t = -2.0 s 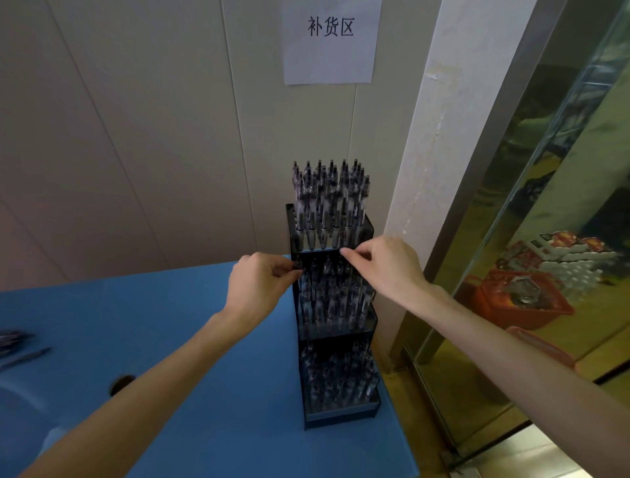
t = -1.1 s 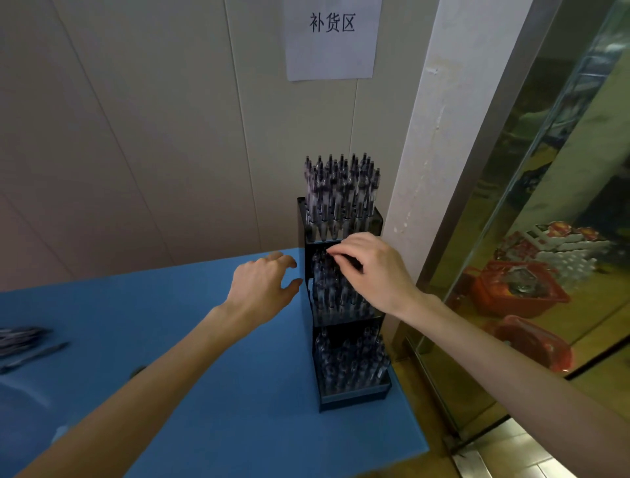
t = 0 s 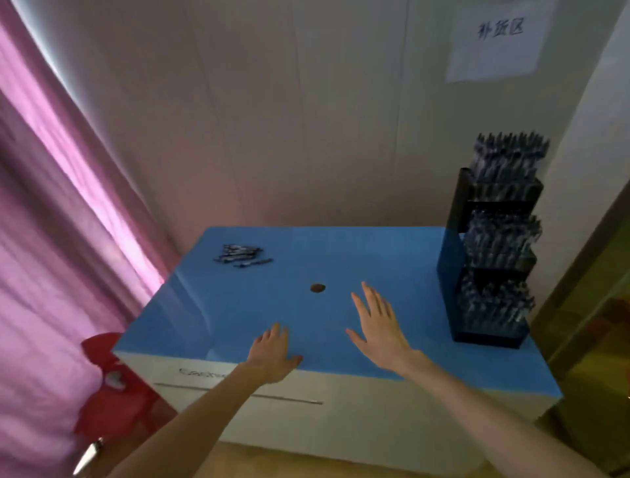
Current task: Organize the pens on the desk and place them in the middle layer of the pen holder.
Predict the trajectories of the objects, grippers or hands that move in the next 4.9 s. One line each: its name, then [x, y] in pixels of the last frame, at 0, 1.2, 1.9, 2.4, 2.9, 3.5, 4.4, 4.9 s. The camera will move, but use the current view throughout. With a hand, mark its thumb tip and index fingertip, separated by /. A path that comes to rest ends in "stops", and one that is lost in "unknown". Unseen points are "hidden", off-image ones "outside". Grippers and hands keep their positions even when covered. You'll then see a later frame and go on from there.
bunch of black gel pens: [244, 260] [244, 260] [238, 265] [235, 266] [249, 278] [249, 279] [252, 279] [252, 262]
bunch of black gel pens: [237, 256] [237, 256] [237, 256] [237, 256] [243, 255] [248, 256] [234, 268] [229, 274]
left hand: [302, 353]/[285, 324] [199, 296]/[199, 292] [209, 265]/[212, 265] [209, 266]/[212, 263] [226, 258]/[230, 248] [235, 255]/[239, 249] [217, 264]/[220, 261] [207, 267]/[218, 264]
right hand: [348, 325]/[358, 291] [249, 271]/[242, 258] [232, 266]/[230, 258] [228, 264]/[230, 256] [242, 271]/[249, 267] [243, 269]/[250, 269] [247, 274]/[255, 270] [243, 257]/[251, 261]

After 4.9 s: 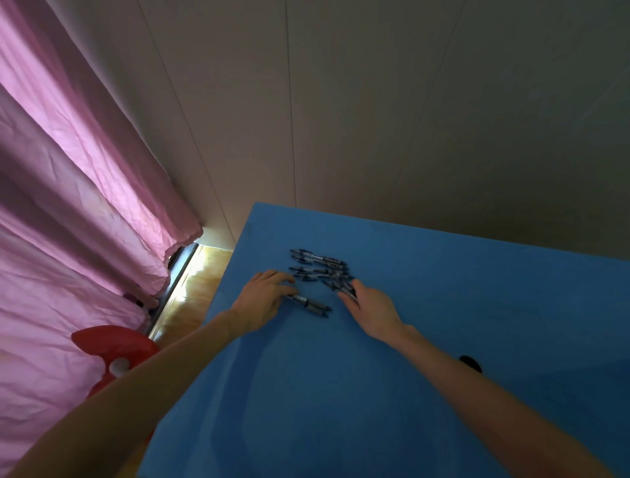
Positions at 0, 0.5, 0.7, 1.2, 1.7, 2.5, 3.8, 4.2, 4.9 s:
bunch of black gel pens: [343, 289] [334, 307] [336, 313] [339, 325] [406, 360] outside outside outside outside
bunch of black gel pens: [306, 304] [286, 322] [287, 324] [280, 322] [306, 321] outside outside outside outside
left hand: [275, 296]/[292, 291] [265, 308]/[260, 284] [292, 310]/[265, 304] [289, 334]/[286, 315] [318, 319]/[321, 325] outside outside outside outside
right hand: [341, 293]/[353, 300] [328, 313]/[346, 313] [329, 319]/[348, 319] [339, 326]/[348, 337] [406, 340]/[402, 356] outside outside outside outside

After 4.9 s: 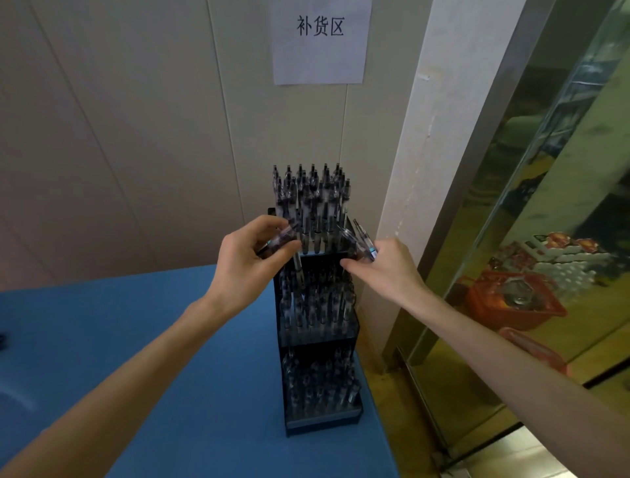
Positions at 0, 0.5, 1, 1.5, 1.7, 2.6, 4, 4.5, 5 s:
bunch of black gel pens: [360, 241] [353, 245] [359, 250] [383, 226] [381, 216] [370, 124] [347, 154] [357, 143] [367, 166]
bunch of black gel pens: [285, 241] [284, 243] [278, 240] [268, 205] [258, 175] [241, 101] [308, 148] [312, 163] [288, 146]
left hand: [298, 243]/[290, 229] [296, 245]/[290, 234] [291, 239]/[285, 231] [281, 208]/[278, 205] [271, 179]/[267, 180] [261, 107]/[255, 102] [321, 168]/[313, 165] [320, 171]/[307, 177] [277, 144]/[294, 152]
right hand: [342, 262]/[360, 273] [333, 263]/[349, 276] [334, 264]/[351, 275] [372, 224]/[366, 246] [374, 195]/[357, 208] [358, 118]/[354, 127] [327, 174]/[328, 172] [337, 140]/[340, 168] [353, 160]/[346, 161]

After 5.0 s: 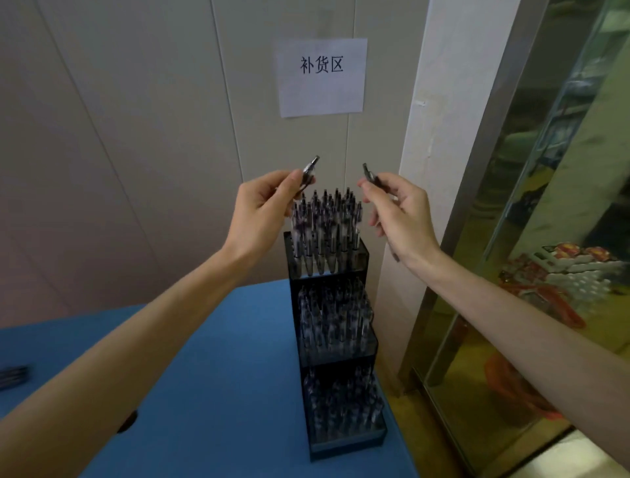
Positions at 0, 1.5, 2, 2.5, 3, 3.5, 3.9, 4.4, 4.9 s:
bunch of black gel pens: [378, 189] [351, 293] [349, 295] [374, 292] [366, 285] hidden hidden hidden hidden
bunch of black gel pens: [305, 175] [298, 260] [303, 265] [321, 262] [320, 262] [315, 288] [321, 355] [324, 366] [332, 377]
left hand: [295, 174]/[311, 180] [294, 250]/[295, 242] [302, 253]/[302, 247] [316, 246]/[314, 230] [315, 246]/[314, 231] [310, 284]/[307, 265] [316, 346]/[316, 330] [325, 361]/[327, 338] [330, 367]/[329, 358]
right hand: [365, 184]/[358, 186] [350, 296]/[348, 285] [345, 296]/[339, 283] [385, 282]/[379, 270] [362, 277]/[361, 270] [369, 285]/[370, 281] [366, 354]/[366, 347] [358, 374]/[350, 370] [366, 378]/[356, 374]

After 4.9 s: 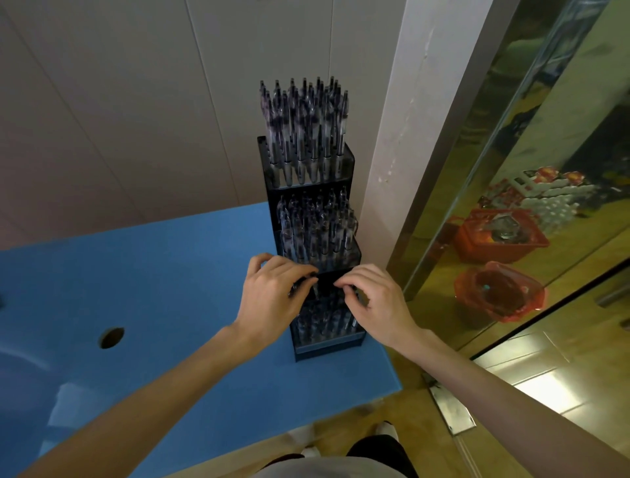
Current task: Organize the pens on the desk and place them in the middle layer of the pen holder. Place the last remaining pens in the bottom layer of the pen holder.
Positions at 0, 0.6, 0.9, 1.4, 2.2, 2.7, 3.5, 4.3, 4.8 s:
left hand: [312, 278]/[311, 270] [310, 277]/[312, 271] [312, 285]/[312, 280] [307, 291]/[313, 270] [275, 314]/[271, 296] [251, 349]/[257, 335] [260, 337]/[267, 327] [143, 389]/[125, 355] outside
right hand: [348, 287]/[338, 284] [347, 287]/[339, 283] [347, 288]/[339, 283] [335, 293]/[328, 280] [287, 293]/[301, 290] [306, 278]/[317, 283] [322, 285]/[307, 271] [195, 349]/[190, 323] outside

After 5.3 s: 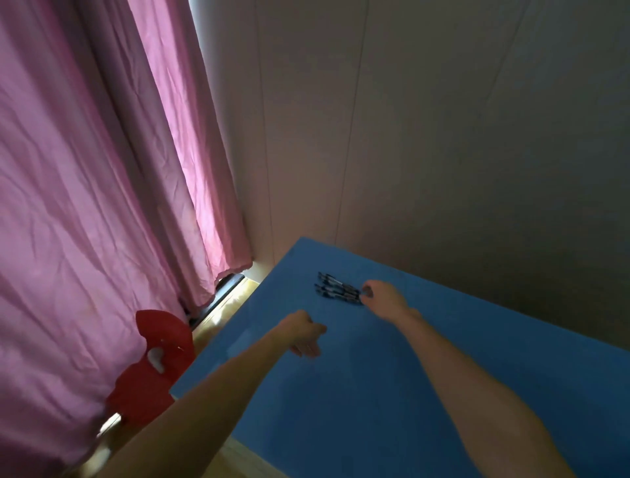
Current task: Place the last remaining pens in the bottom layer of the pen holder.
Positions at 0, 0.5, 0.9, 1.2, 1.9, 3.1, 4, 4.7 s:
bunch of black gel pens: [338, 295] [340, 298] [338, 303] [338, 304] [324, 319] outside outside outside
bunch of black gel pens: [340, 285] [333, 281] [343, 286] [347, 295] [376, 322] outside outside outside
left hand: [322, 329]/[313, 347] [322, 288]/[319, 299] [335, 281]/[329, 287] [340, 288]/[335, 293] [333, 294]/[331, 301] outside outside outside
right hand: [361, 296]/[364, 289] [332, 278]/[334, 264] [343, 289]/[350, 290] [342, 292]/[351, 300] [371, 316]/[365, 322] outside outside outside

